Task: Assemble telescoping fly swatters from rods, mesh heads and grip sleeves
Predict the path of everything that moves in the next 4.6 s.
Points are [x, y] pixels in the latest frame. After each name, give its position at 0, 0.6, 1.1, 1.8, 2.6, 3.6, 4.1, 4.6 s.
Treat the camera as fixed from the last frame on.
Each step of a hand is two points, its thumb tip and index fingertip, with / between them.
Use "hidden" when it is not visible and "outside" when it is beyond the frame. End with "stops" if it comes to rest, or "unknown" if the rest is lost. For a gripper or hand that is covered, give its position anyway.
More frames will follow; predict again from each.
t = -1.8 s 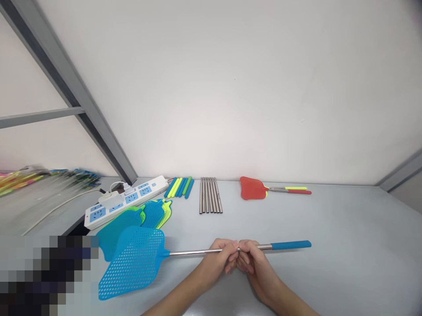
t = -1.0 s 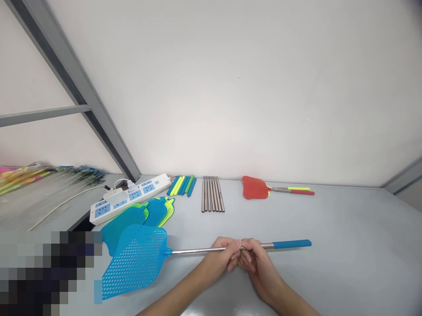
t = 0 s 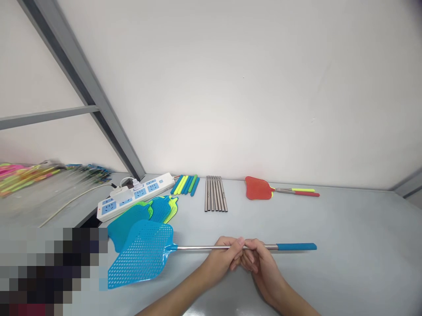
blue telescoping fly swatter: [212, 248] [211, 248] [210, 248] [211, 245] [211, 246] [211, 231] stops
left hand: [242, 238]/[235, 263] [243, 237]/[237, 265] [243, 239]/[238, 266] [240, 235]/[237, 262] [242, 238]/[235, 264] [229, 225]/[215, 240] [227, 224]/[213, 240] [225, 222]/[212, 241]
right hand: [247, 242]/[256, 265] [247, 240]/[256, 264] [247, 240]/[255, 264] [246, 238]/[252, 264] [244, 240]/[253, 264] [257, 226]/[268, 244] [263, 223]/[275, 243] [262, 225]/[272, 244]

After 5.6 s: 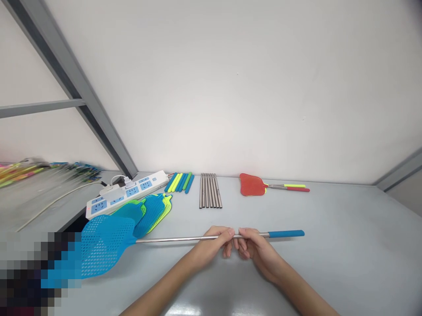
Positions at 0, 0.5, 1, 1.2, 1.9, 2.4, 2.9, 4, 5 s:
blue telescoping fly swatter: [191, 239] [194, 238] [197, 236] [196, 238] [198, 236] [196, 231] [194, 230] [190, 227] [197, 229]
left hand: [233, 228]/[234, 253] [233, 228]/[234, 252] [233, 228]/[235, 248] [233, 228]/[236, 249] [234, 229]/[232, 252] [234, 226]/[223, 244] [231, 224]/[219, 241] [224, 222]/[211, 239] [227, 223]/[221, 243]
right hand: [242, 229]/[247, 251] [242, 228]/[247, 251] [243, 228]/[247, 250] [242, 228]/[247, 249] [242, 230]/[248, 250] [244, 228]/[254, 243] [247, 227]/[258, 241] [249, 225]/[258, 241] [251, 223]/[256, 241]

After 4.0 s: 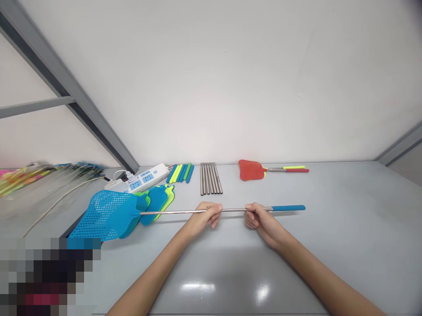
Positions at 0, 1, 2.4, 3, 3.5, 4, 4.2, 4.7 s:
blue telescoping fly swatter: [191, 212] [198, 213] [185, 227] [177, 220] [179, 208] [178, 209] [175, 207] [173, 215]
left hand: [223, 205]/[212, 221] [226, 205]/[222, 223] [237, 218]/[233, 232] [237, 214]/[234, 237] [239, 208]/[227, 222] [229, 207]/[217, 219] [224, 204]/[212, 219] [223, 208]/[212, 226]
right hand: [248, 206]/[256, 220] [250, 204]/[255, 219] [239, 216]/[246, 231] [241, 216]/[252, 229] [246, 210]/[260, 222] [249, 209]/[263, 221] stops

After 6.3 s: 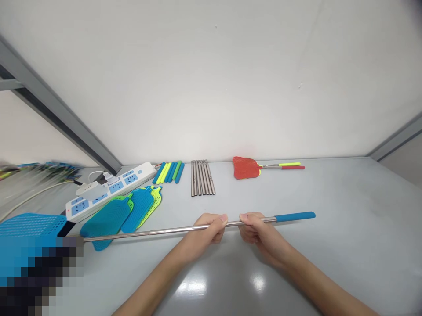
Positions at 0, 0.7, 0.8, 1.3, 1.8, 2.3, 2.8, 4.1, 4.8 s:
blue telescoping fly swatter: [164, 231] [156, 218] [158, 217] [161, 226] [163, 230] [163, 224] [163, 220] [149, 220] [158, 219]
left hand: [226, 216]/[213, 238] [210, 205]/[195, 222] [210, 205]/[194, 221] [218, 208]/[205, 230] [226, 210]/[213, 228] [219, 207]/[204, 224] [215, 206]/[200, 222] [210, 205]/[199, 226] [211, 206]/[198, 226]
right hand: [241, 217]/[260, 229] [254, 203]/[270, 217] [255, 202]/[271, 216] [255, 204]/[268, 220] [256, 201]/[267, 217] [260, 199]/[271, 215] [263, 196]/[275, 212] [261, 196]/[270, 215] [257, 199]/[266, 217]

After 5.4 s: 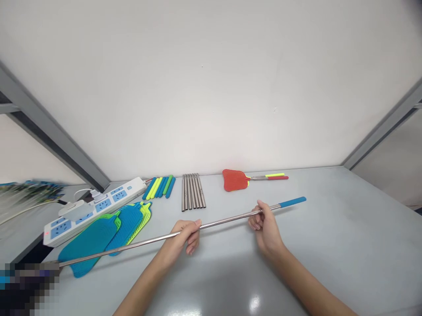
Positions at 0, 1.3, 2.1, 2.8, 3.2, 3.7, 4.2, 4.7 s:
blue telescoping fly swatter: [146, 241] [148, 246] [179, 215] [213, 209] [213, 210] [224, 211] [230, 222] [228, 225]
left hand: [203, 221]/[189, 244] [204, 223]/[193, 245] [181, 209]/[183, 230] [176, 209]/[186, 201] [171, 210]/[183, 199] [178, 210]/[191, 209] [188, 223]/[198, 225] [196, 221]/[202, 249]
right hand: [256, 203]/[260, 223] [254, 203]/[255, 222] [265, 196]/[266, 211] [253, 200]/[247, 205] [252, 199]/[247, 204] [243, 207]/[237, 207] [248, 204]/[239, 220] [247, 207]/[241, 224]

